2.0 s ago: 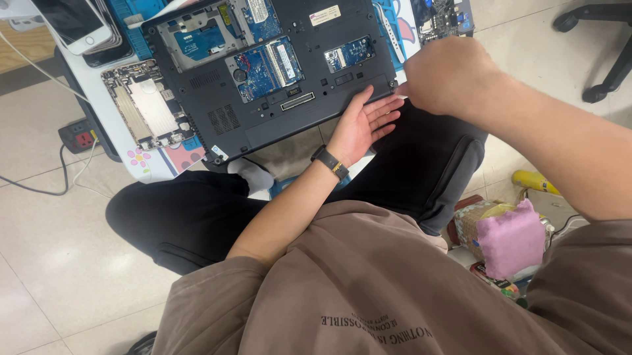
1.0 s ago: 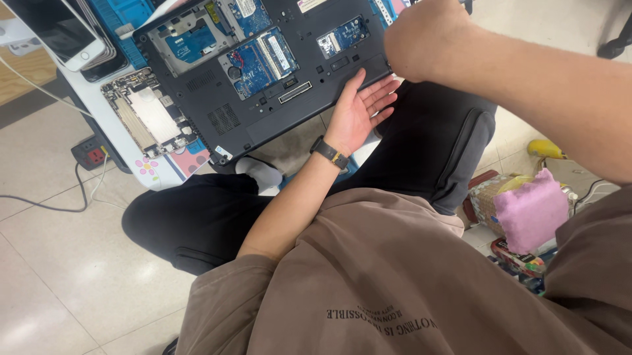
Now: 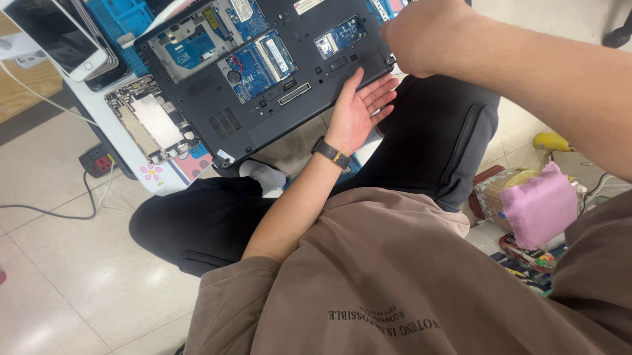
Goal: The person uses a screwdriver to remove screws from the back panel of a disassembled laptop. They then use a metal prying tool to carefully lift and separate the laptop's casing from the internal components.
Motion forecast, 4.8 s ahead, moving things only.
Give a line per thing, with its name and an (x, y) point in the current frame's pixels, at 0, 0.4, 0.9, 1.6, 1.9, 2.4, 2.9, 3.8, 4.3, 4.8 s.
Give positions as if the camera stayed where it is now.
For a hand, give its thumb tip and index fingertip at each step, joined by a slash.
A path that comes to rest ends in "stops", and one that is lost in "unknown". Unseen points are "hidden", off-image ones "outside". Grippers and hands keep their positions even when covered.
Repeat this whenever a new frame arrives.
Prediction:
silver precision screwdriver: hidden hidden hidden hidden (398, 59) (399, 61) (400, 60) (403, 55) (400, 58) (409, 47)
left hand: (361, 70)/(391, 75) (361, 69)/(392, 75) (360, 70)/(392, 75) (362, 70)/(391, 75) (362, 71)/(391, 75) (361, 70)/(390, 75) (361, 71)/(391, 77) (364, 71)/(391, 75) (364, 69)/(390, 74) (385, 78)/(395, 91)
right hand: (432, 55)/(408, 40) (434, 53)/(424, 50) (432, 63)/(398, 57) (407, 39)/(396, 34) (397, 46)/(438, 48) (400, 51)/(447, 60) (406, 58)/(437, 50) (430, 47)/(414, 36) (401, 39)/(417, 39) (422, 52)/(402, 40)

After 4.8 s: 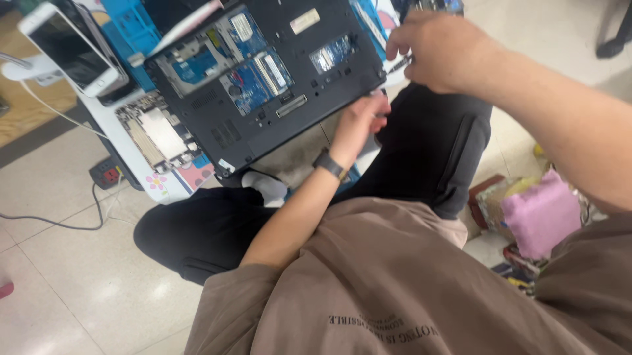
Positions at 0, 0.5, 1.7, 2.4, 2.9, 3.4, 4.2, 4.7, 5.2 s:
silver precision screwdriver: (400, 65) hidden (446, 63) (420, 78) (412, 76) (413, 72) (388, 71) (403, 60) (437, 53)
left hand: (378, 94)/(389, 105) (382, 77)/(375, 71) (388, 73)/(383, 73) (412, 305)/(475, 267) (481, 263)/(524, 263) (379, 100)/(378, 84) (377, 97)/(380, 78) (375, 96)/(376, 83) (366, 74)/(375, 73)
right hand: (412, 69)/(393, 59) (383, 61)/(401, 43) (462, 58)/(457, 59) (419, 71)/(421, 68) (414, 69)/(416, 68) (415, 67)/(417, 64) (398, 55)/(413, 64) (405, 66)/(401, 66) (435, 58)/(435, 53)

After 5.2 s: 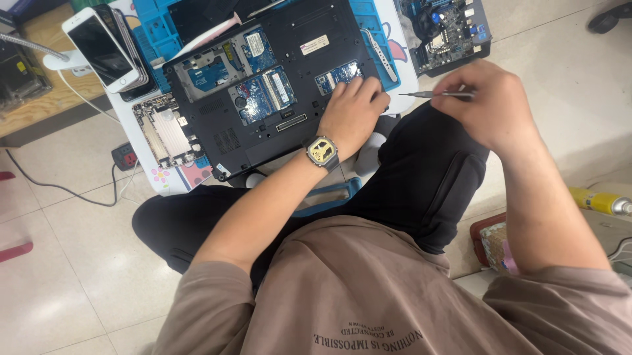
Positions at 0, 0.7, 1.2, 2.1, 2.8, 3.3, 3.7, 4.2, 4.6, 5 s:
silver precision screwdriver: (439, 95) (454, 103) (452, 104) (450, 101) (357, 148) (311, 188) stops
perforated metal tweezers: (380, 56) (380, 56) (380, 56) (380, 56) (380, 56) (376, 45) (411, 99) (404, 115) (399, 112) (397, 121)
left hand: (370, 104)/(379, 104) (385, 99)/(379, 104) (383, 99)/(380, 100) (372, 13)/(364, 13) (357, 123)/(375, 119) (319, 184)/(319, 202) stops
right hand: (437, 99)/(437, 94) (452, 104)/(460, 102) (449, 102)/(457, 102) (450, 101)/(454, 102) (350, 158)/(356, 145) (377, 54)/(383, 46) (408, 105)/(414, 93) (406, 115)/(407, 110) (406, 116)/(408, 108) (398, 124)/(404, 119)

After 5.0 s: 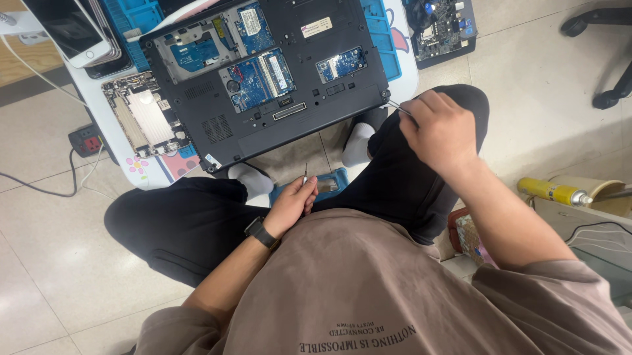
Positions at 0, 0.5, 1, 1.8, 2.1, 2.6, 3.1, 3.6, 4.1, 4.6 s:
silver precision screwdriver: (305, 178) (305, 179) (305, 177) (292, 166) (292, 165) (288, 161) (284, 161) (280, 165) stops
perforated metal tweezers: (402, 110) (403, 115) (407, 111) (409, 113) (425, 87) (400, 23) (400, 32) (401, 27) (400, 28) (405, 22)
left hand: (314, 177)/(317, 194) (314, 177)/(316, 194) (313, 176)/(315, 193) (300, 164)/(302, 179) (300, 161)/(302, 176) (296, 159)/(297, 174) (291, 158)/(294, 174) (287, 163)/(289, 178) stops
right hand: (403, 113)/(409, 109) (405, 116)/(407, 114) (407, 111)/(409, 109) (404, 112)/(405, 110) (414, 86)/(418, 81) (392, 23)/(395, 19) (396, 38)/(400, 31) (402, 36)/(403, 31) (401, 33)/(400, 28) (401, 27)/(403, 23)

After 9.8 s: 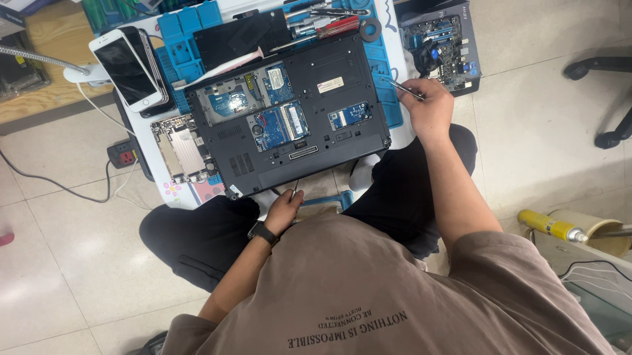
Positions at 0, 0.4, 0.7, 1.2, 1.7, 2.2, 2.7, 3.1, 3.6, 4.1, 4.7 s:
perforated metal tweezers: (406, 90) (406, 89) (409, 82) (405, 87) (404, 86) (405, 84) (408, 84) (408, 82) (401, 90) (387, 119) (384, 122)
right hand: (404, 91)/(404, 85) (404, 92)/(403, 86) (404, 87)/(403, 80) (402, 90)/(402, 84) (401, 88)/(401, 84) (404, 86)/(402, 80) (405, 90)/(405, 86) (405, 88)/(404, 84) (398, 95)/(399, 88) (387, 122)/(387, 117) (384, 124)/(385, 122)

